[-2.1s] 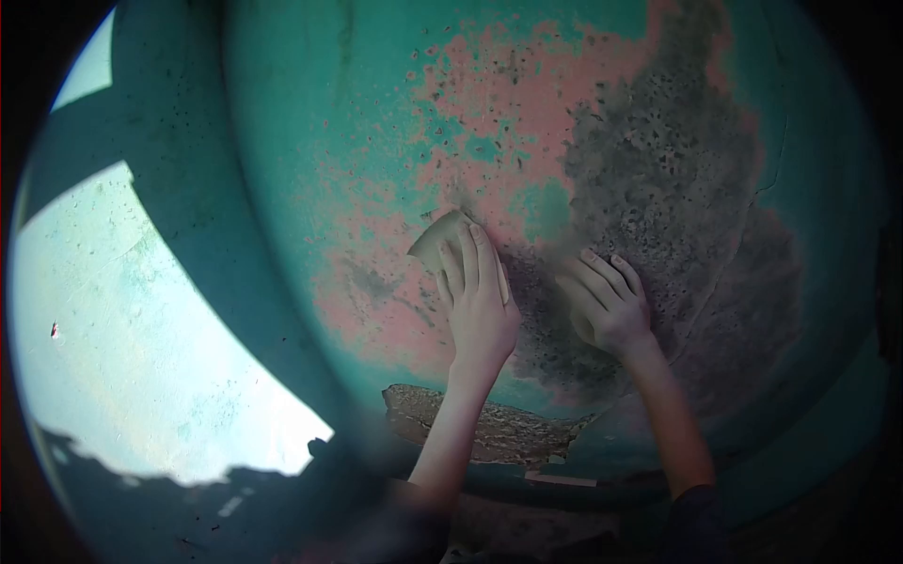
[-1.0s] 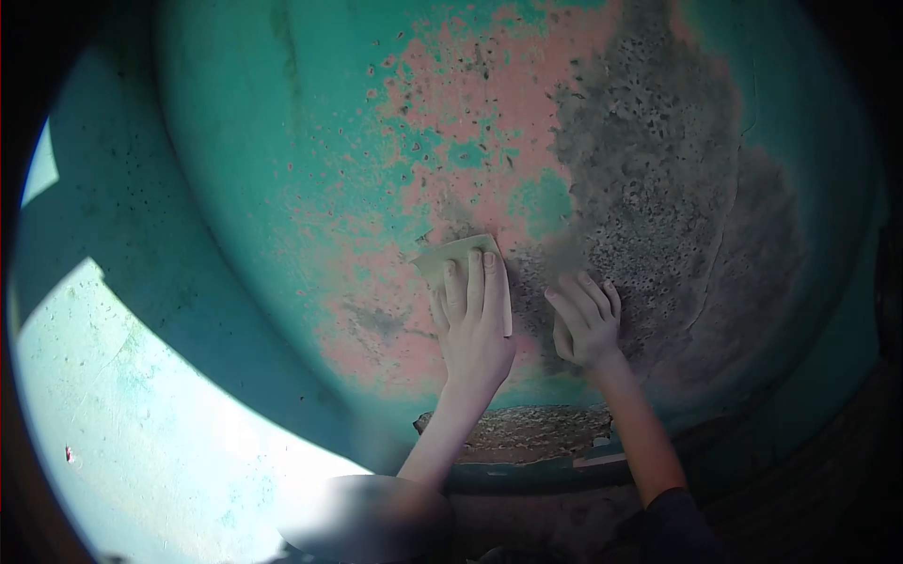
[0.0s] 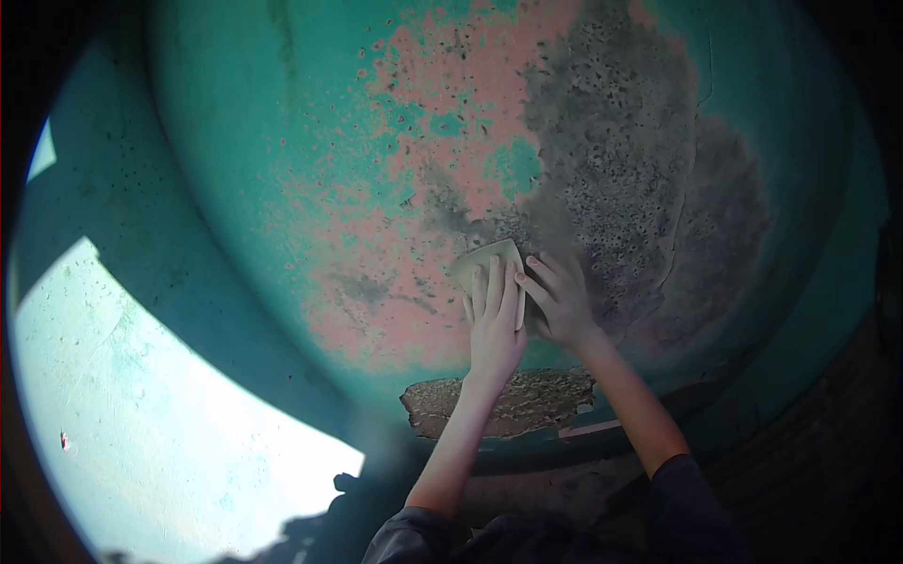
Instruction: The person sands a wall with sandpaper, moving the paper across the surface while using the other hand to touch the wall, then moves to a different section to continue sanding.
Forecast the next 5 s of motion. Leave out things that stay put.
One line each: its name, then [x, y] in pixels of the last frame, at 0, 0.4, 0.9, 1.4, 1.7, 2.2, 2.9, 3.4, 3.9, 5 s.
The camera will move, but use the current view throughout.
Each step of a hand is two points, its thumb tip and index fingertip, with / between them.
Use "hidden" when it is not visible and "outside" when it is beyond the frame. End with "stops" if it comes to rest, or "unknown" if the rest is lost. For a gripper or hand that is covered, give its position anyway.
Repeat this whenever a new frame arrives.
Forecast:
folded sheet of sandpaper: [490, 271] [577, 247] [600, 229] [608, 200] [608, 149] [581, 82] [551, 87] [563, 106] [546, 91] [549, 71]
left hand: [515, 311]/[511, 265] [543, 287]/[565, 231] [566, 265]/[592, 216] [546, 275]/[571, 219] [534, 209]/[538, 166] [531, 211]/[534, 175] [537, 216]/[534, 176] [538, 220]/[532, 177] [545, 222]/[534, 176] [482, 212]/[477, 169]
right hand: [536, 301]/[523, 270] [569, 293]/[563, 244] [586, 293]/[585, 229] [582, 249]/[599, 189] [585, 196]/[587, 135] [567, 132]/[554, 76] [554, 140]/[523, 89] [573, 151]/[538, 106] [558, 138]/[522, 92] [552, 126]/[518, 68]

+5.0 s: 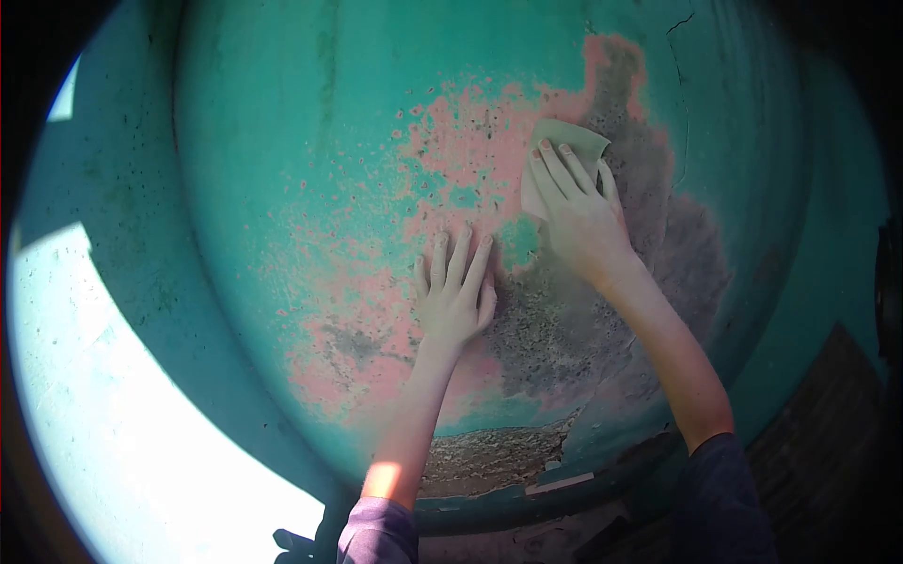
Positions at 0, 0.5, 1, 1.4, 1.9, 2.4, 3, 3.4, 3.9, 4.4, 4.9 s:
folded sheet of sandpaper: [562, 159] [585, 148] [568, 164] [557, 153] [569, 181] [570, 193] [653, 132] [653, 111] [659, 124] [665, 137] [663, 137]
left hand: [483, 279]/[485, 240] [478, 284]/[483, 242] [481, 282]/[483, 243] [481, 286]/[485, 247] [483, 286]/[485, 248] [483, 291]/[486, 252] [580, 171]/[586, 128] [585, 165]/[594, 122] unknown
right hand: [556, 207]/[537, 155] [578, 188]/[567, 141] [568, 210]/[543, 167] [554, 198]/[529, 154] [566, 225]/[546, 183] [570, 235]/[548, 191] [639, 172]/[634, 125] [638, 145]/[636, 100] unknown

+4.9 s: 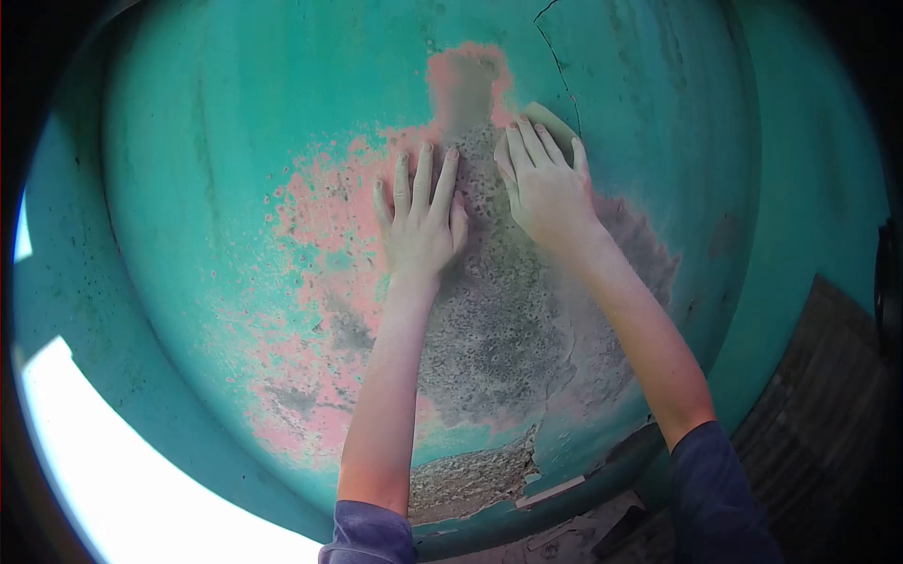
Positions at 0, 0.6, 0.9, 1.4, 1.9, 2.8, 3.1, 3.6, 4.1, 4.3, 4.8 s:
folded sheet of sandpaper: [538, 140] [535, 137] [535, 141] [535, 148] [530, 130] [528, 144] [527, 147] [542, 160] [554, 206] [534, 241] [520, 316]

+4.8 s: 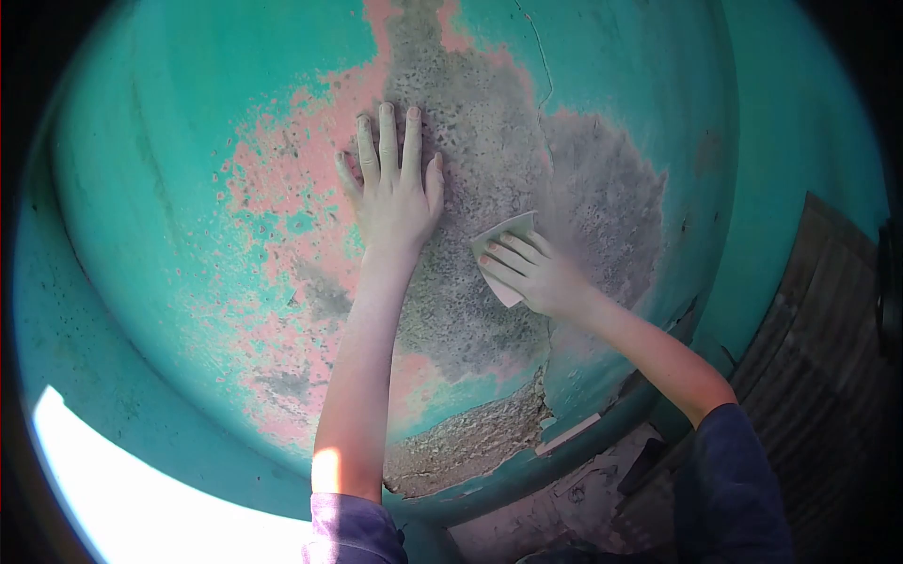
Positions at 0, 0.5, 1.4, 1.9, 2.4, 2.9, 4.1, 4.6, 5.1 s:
folded sheet of sandpaper: [506, 251] [501, 335] [524, 278] [507, 354] [519, 370] [560, 347] [601, 317] [625, 309] [636, 288]
left hand: [434, 160]/[412, 111] [439, 163]/[419, 114] [420, 284]/[386, 251] [423, 291]/[395, 257] [423, 293]/[395, 261] [427, 292]/[395, 261] [578, 300]/[549, 257] [573, 295]/[551, 254] unknown
right hand: [523, 270]/[494, 234] [502, 359]/[490, 321] [503, 314]/[498, 272] [506, 384]/[488, 353] [501, 386]/[509, 356] [548, 354]/[565, 338] [576, 334]/[590, 309] [602, 318]/[616, 299] [609, 297]/[632, 281]

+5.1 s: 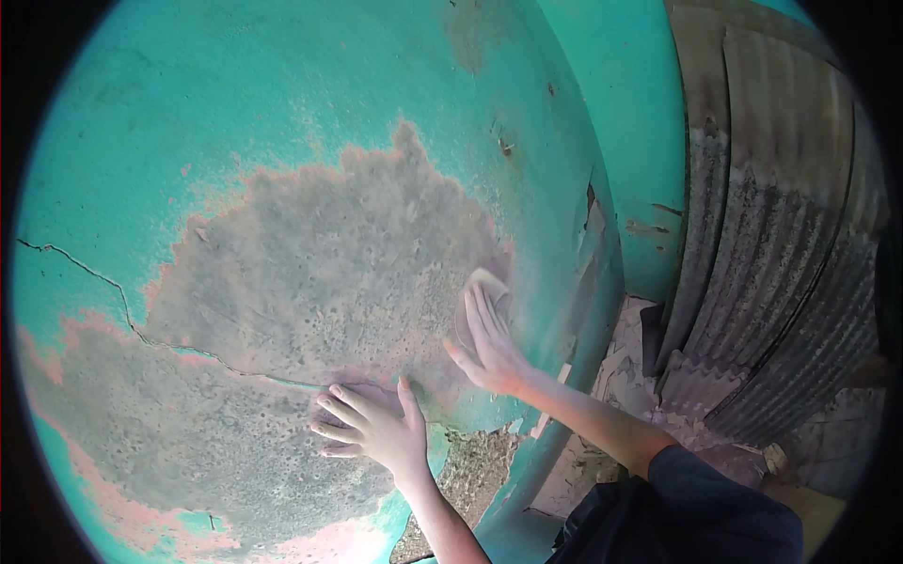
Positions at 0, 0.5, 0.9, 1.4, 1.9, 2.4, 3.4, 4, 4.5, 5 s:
folded sheet of sandpaper: [483, 298] [468, 219] [454, 195] [452, 153] [442, 149] [416, 249] [361, 438] [418, 467] [414, 492] [393, 498]
right hand: [452, 343]/[472, 290] [428, 275]/[460, 210] [413, 258]/[444, 186] [409, 216]/[446, 151] [405, 210]/[436, 150] [386, 320]/[404, 248] [370, 477]/[343, 442] [407, 488]/[397, 460] [402, 506]/[398, 479] [397, 514]/[373, 496]

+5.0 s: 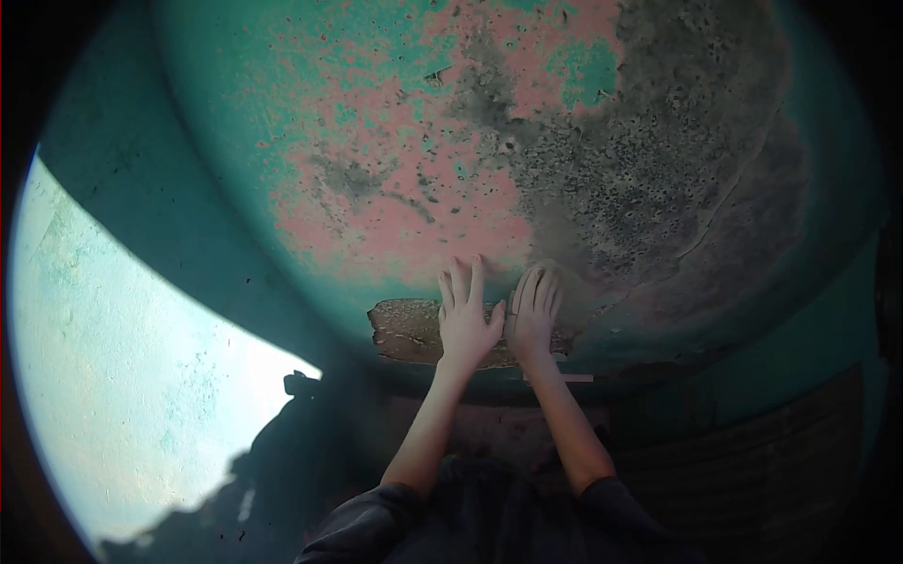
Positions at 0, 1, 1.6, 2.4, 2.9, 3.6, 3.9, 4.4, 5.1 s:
folded sheet of sandpaper: [542, 285] [501, 251] [508, 259] [488, 256] [446, 261] [454, 257] [395, 235] [457, 255] [364, 253]
left hand: [499, 301]/[475, 253] [540, 301]/[499, 258] [565, 280]/[499, 244] [522, 275]/[494, 244] [492, 267]/[452, 246] [482, 273]/[452, 238] [442, 254]/[406, 221] [491, 272]/[466, 236] [406, 253]/[371, 242]
right hand: [513, 294]/[532, 263] [506, 288]/[486, 257] [559, 269]/[536, 246] [571, 214]/[550, 188] [570, 213]/[549, 189] [544, 226]/[524, 203] [548, 223]/[528, 201] [552, 221]/[531, 203] [555, 220]/[538, 203]

